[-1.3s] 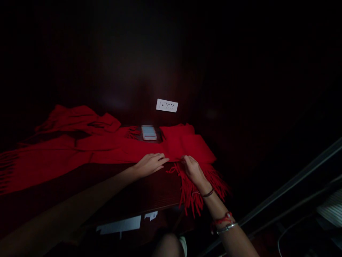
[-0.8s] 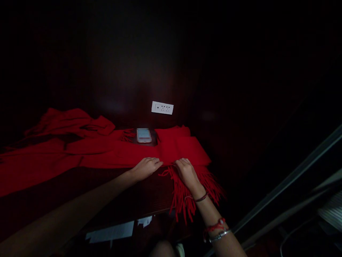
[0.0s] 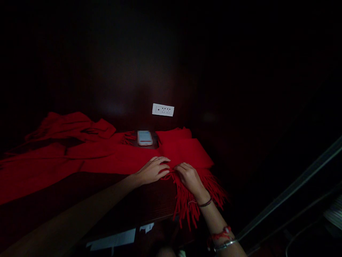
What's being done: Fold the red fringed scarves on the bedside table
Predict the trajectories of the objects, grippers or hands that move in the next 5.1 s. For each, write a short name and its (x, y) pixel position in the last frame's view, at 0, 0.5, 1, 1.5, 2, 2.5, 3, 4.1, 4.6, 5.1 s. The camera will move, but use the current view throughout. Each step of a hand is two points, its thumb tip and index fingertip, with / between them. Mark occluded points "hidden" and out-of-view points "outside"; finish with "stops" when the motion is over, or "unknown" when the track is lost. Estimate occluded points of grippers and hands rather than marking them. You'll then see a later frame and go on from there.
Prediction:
long red fringed scarf: (125, 159) (126, 157) (126, 157) (124, 158) (123, 159) (124, 159) (124, 158) (120, 154) stops
left hand: (168, 169)/(170, 168) (170, 146)/(171, 142) (172, 145)/(172, 139) (172, 166)/(176, 156) (165, 155)/(168, 145) (165, 158)/(165, 148) (174, 163)/(179, 156) (134, 167)/(144, 165) (137, 165)/(138, 165) (141, 167)/(141, 164)
right hand: (178, 172)/(173, 170) (178, 172)/(175, 174) (178, 172)/(175, 174) (178, 173)/(173, 174) (178, 173)/(173, 172) (179, 174)/(173, 173) (179, 174)/(173, 173) (178, 170)/(174, 168) (157, 169)/(157, 169) (158, 167)/(158, 169)

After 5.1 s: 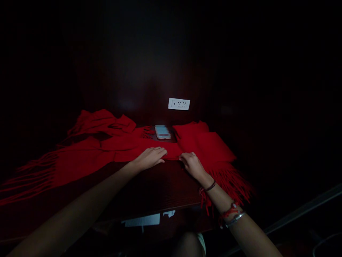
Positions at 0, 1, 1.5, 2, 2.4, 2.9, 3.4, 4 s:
long red fringed scarf: (144, 145) (145, 146) (146, 144) (150, 155) (152, 157) (152, 159) (149, 151) (151, 156)
left hand: (164, 159)/(164, 156) (165, 161)/(164, 161) (162, 154)/(161, 154) (162, 145)/(162, 139) (166, 148)/(167, 143) (166, 153)/(170, 149) (144, 165)/(148, 160) (164, 147)/(164, 150)
right hand: (180, 159)/(180, 161) (175, 163)/(174, 162) (175, 166)/(174, 167) (176, 168)/(174, 169) (176, 169)/(174, 169) (176, 168)/(174, 170) (176, 165)/(175, 166) (172, 162)/(170, 163)

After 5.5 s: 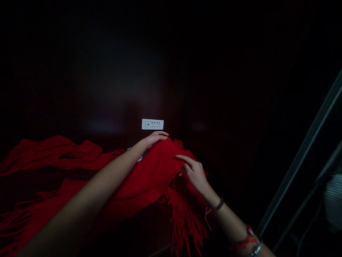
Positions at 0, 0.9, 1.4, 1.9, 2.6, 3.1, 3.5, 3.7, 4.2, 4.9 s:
long red fringed scarf: (152, 171) (168, 174) (161, 180) (146, 184) (142, 176) (144, 180) (147, 180) stops
left hand: (168, 138)/(169, 136) (187, 149)/(190, 147) (172, 163)/(176, 160) (117, 190)/(120, 173) (100, 177)/(107, 172) (98, 187)/(101, 188) (112, 207)/(119, 203) (110, 197)/(115, 198) (97, 183)/(97, 184) (103, 191)/(105, 196)
right hand: (186, 165)/(176, 157) (209, 176)/(203, 172) (212, 174)/(205, 172) (167, 180)/(161, 174) (145, 182)/(142, 183) (148, 191)/(144, 190) (152, 201)/(144, 198) (150, 202)/(144, 197) (149, 203)/(144, 200) (114, 216)/(111, 213)

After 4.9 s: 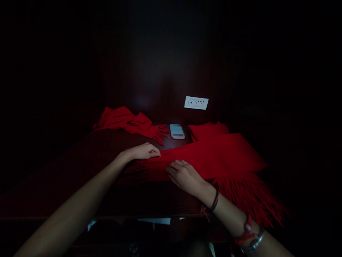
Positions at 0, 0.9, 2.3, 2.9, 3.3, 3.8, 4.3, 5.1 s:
long red fringed scarf: (196, 157) (195, 157) (197, 154) (197, 157) (200, 155) (203, 153) (203, 153) (199, 158)
left hand: (160, 155)/(160, 159) (150, 148)/(151, 146) (154, 145)/(154, 143) (151, 139)/(150, 136) (155, 142)/(156, 134) (164, 148)/(161, 134) (146, 130)/(151, 131) (145, 153)/(155, 150)
right hand: (170, 176)/(167, 173) (168, 178)/(162, 170) (168, 151)/(168, 150) (159, 161)/(159, 163) (172, 124)/(171, 122) (169, 126)/(171, 127) (165, 137)/(165, 137) (159, 165)/(160, 162)

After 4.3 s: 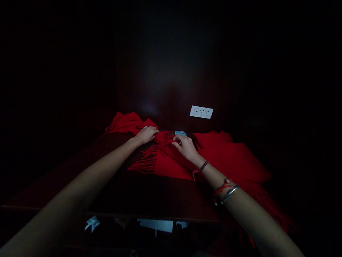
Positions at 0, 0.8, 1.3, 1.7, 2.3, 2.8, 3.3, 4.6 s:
left hand: (154, 136)/(158, 136) (152, 157)/(161, 155) (151, 154)/(153, 156) (149, 150)/(154, 152) (163, 152)/(163, 152) (165, 148)/(165, 148) (160, 162)/(166, 156) (181, 176)/(184, 166)
right hand: (173, 143)/(172, 143) (165, 169)/(166, 166) (166, 167)/(166, 169) (162, 174)/(161, 176) (162, 175)/(160, 174) (163, 174)/(161, 174) (170, 169)/(167, 170) (205, 172)/(198, 166)

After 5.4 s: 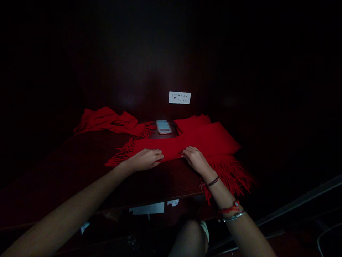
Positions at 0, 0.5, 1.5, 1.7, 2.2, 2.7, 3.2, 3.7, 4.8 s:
left hand: (161, 162)/(160, 161) (171, 162)/(179, 158) (160, 148)/(165, 139) (149, 159)/(157, 153) (139, 158)/(154, 157) (145, 158)/(149, 156) (143, 157)/(142, 160) (137, 162)/(143, 160) (146, 142)/(149, 135)
right hand: (181, 156)/(182, 157) (187, 165)/(182, 164) (186, 164)/(184, 164) (185, 164)/(184, 164) (169, 163)/(168, 162) (163, 158)/(160, 158) (160, 159)/(159, 159) (161, 166)/(157, 163) (161, 167)/(159, 168)

